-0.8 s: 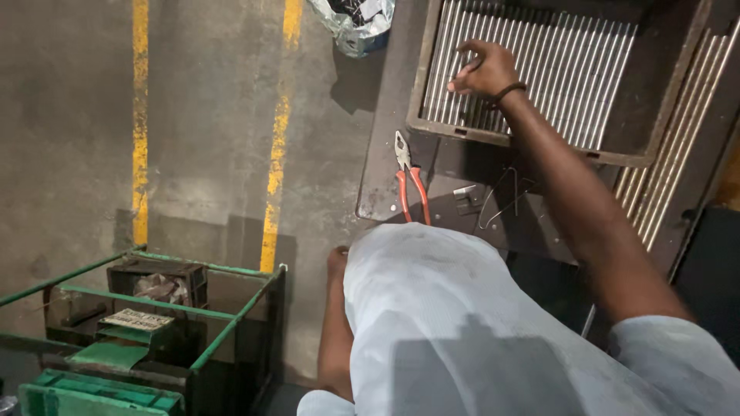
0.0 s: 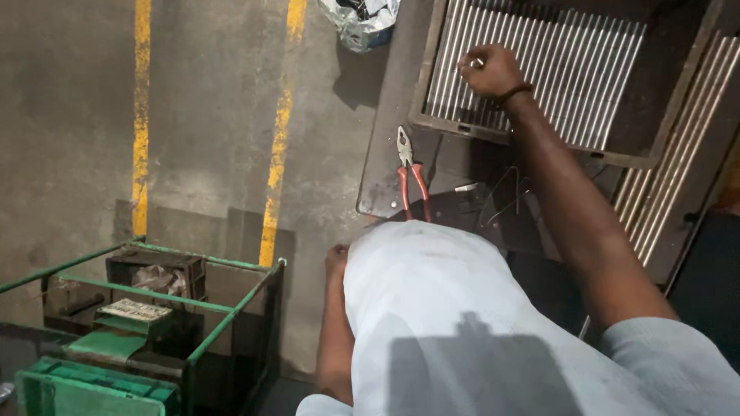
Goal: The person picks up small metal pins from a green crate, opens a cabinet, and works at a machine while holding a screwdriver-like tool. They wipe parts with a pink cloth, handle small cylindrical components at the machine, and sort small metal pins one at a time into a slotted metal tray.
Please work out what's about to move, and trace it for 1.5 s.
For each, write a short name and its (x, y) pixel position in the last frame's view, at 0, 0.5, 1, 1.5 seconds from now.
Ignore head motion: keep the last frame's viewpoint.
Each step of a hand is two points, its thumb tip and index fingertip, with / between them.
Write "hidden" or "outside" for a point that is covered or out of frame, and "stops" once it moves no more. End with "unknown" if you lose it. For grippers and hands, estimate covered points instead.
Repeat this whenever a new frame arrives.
small metal pin: (475, 64) (466, 93) stops
small metal pin: hidden (499, 46) (486, 55) (476, 63)
right hand: (458, 65)/(457, 59) (482, 44)/(489, 35) (457, 58)/(467, 53) (453, 69)/(461, 65)

